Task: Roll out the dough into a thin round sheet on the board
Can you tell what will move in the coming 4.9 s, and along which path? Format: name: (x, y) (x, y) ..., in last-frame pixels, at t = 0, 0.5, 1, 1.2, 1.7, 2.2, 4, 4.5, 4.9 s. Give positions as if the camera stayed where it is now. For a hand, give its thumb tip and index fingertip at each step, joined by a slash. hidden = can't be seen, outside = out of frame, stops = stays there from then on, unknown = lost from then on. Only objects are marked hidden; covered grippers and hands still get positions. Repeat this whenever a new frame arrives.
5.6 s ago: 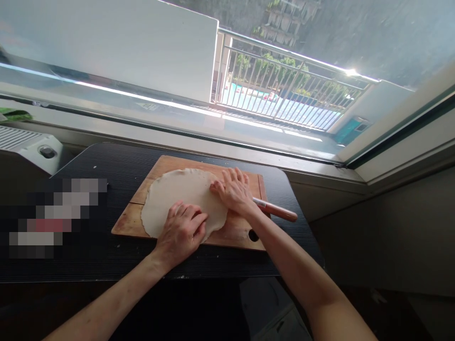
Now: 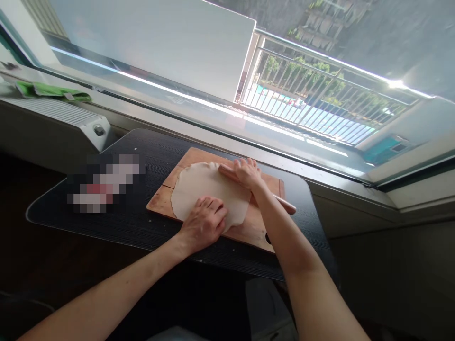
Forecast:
wooden rolling pin: (257, 189) (253, 197) (252, 199) (255, 185) (255, 185) (255, 188) hidden (277, 196) (283, 202)
left hand: (225, 216)/(227, 214) (225, 216)/(226, 214) (225, 216)/(226, 214) (225, 217)/(227, 214) (225, 217)/(227, 213) (224, 217)/(228, 214) (206, 160)/(206, 159) (243, 183)/(241, 186) (223, 217)/(221, 219)
right hand: (234, 162)/(234, 165) (226, 169)/(229, 165) (225, 170)/(229, 163) (238, 157)/(242, 154) (236, 158)/(239, 157) (234, 162)/(235, 161) unknown

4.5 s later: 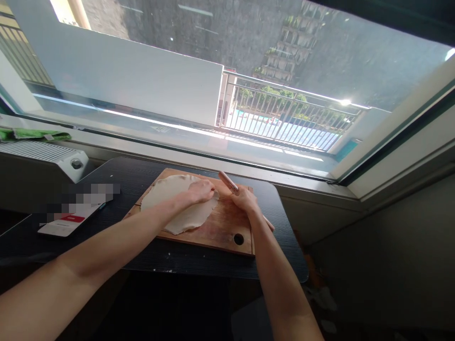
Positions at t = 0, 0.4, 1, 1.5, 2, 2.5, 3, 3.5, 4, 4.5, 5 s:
wooden rolling pin: (245, 201) (250, 205) (247, 212) (247, 205) (245, 207) (243, 210) (242, 204) (251, 206) stops
left hand: (212, 193)/(212, 197) (193, 226)/(192, 228) (191, 216)/(191, 219) (191, 216)/(192, 216) (191, 218)/(192, 217) (191, 218)/(193, 218) (193, 213)/(198, 209) (202, 213)/(205, 202) (195, 199)/(198, 203) (196, 201)/(197, 202) (206, 206)/(213, 209)
right hand: (231, 193)/(232, 189) (239, 203)/(238, 202) (230, 206)/(230, 201) (216, 180)/(219, 180) (208, 182)/(215, 179) (205, 185)/(211, 179) (223, 180)/(223, 181) (233, 193)/(235, 188) (234, 193)/(236, 192) stops

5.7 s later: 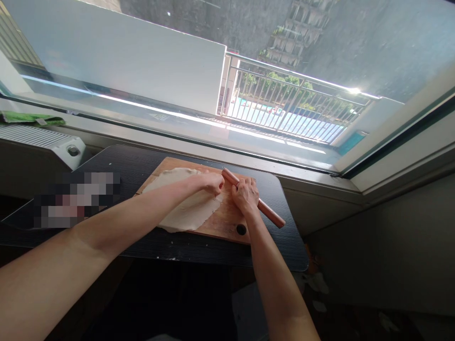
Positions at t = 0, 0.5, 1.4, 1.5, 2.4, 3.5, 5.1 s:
wooden rolling pin: (253, 198) (253, 198) (252, 198) (256, 203) (258, 213) (237, 200) (236, 189)
left hand: (216, 192)/(217, 192) (216, 188)/(216, 189) (207, 201)/(211, 189) (206, 202)/(211, 192) (211, 206)/(217, 197) (194, 206)/(197, 193) (182, 202)/(183, 190)
right hand: (238, 184)/(239, 183) (236, 184)/(238, 183) (238, 190)/(238, 187) (241, 197)/(240, 194) (234, 203)/(232, 200) (225, 194)/(224, 189) (202, 167)/(213, 165)

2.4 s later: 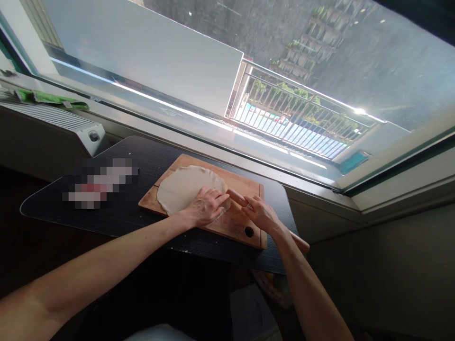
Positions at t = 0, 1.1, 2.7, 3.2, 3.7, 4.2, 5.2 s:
wooden rolling pin: (266, 219) (246, 204) (245, 193) (247, 190) (240, 181) (231, 170) (256, 200)
left hand: (222, 206)/(228, 199) (205, 205)/(208, 192) (195, 199)/(196, 188) (185, 180)/(183, 175) (195, 169)/(192, 168) (182, 181)/(182, 180) (185, 179)/(187, 169)
right hand: (243, 207)/(241, 203) (236, 197)/(234, 191) (216, 168)/(225, 168) (223, 173)/(224, 172) unknown

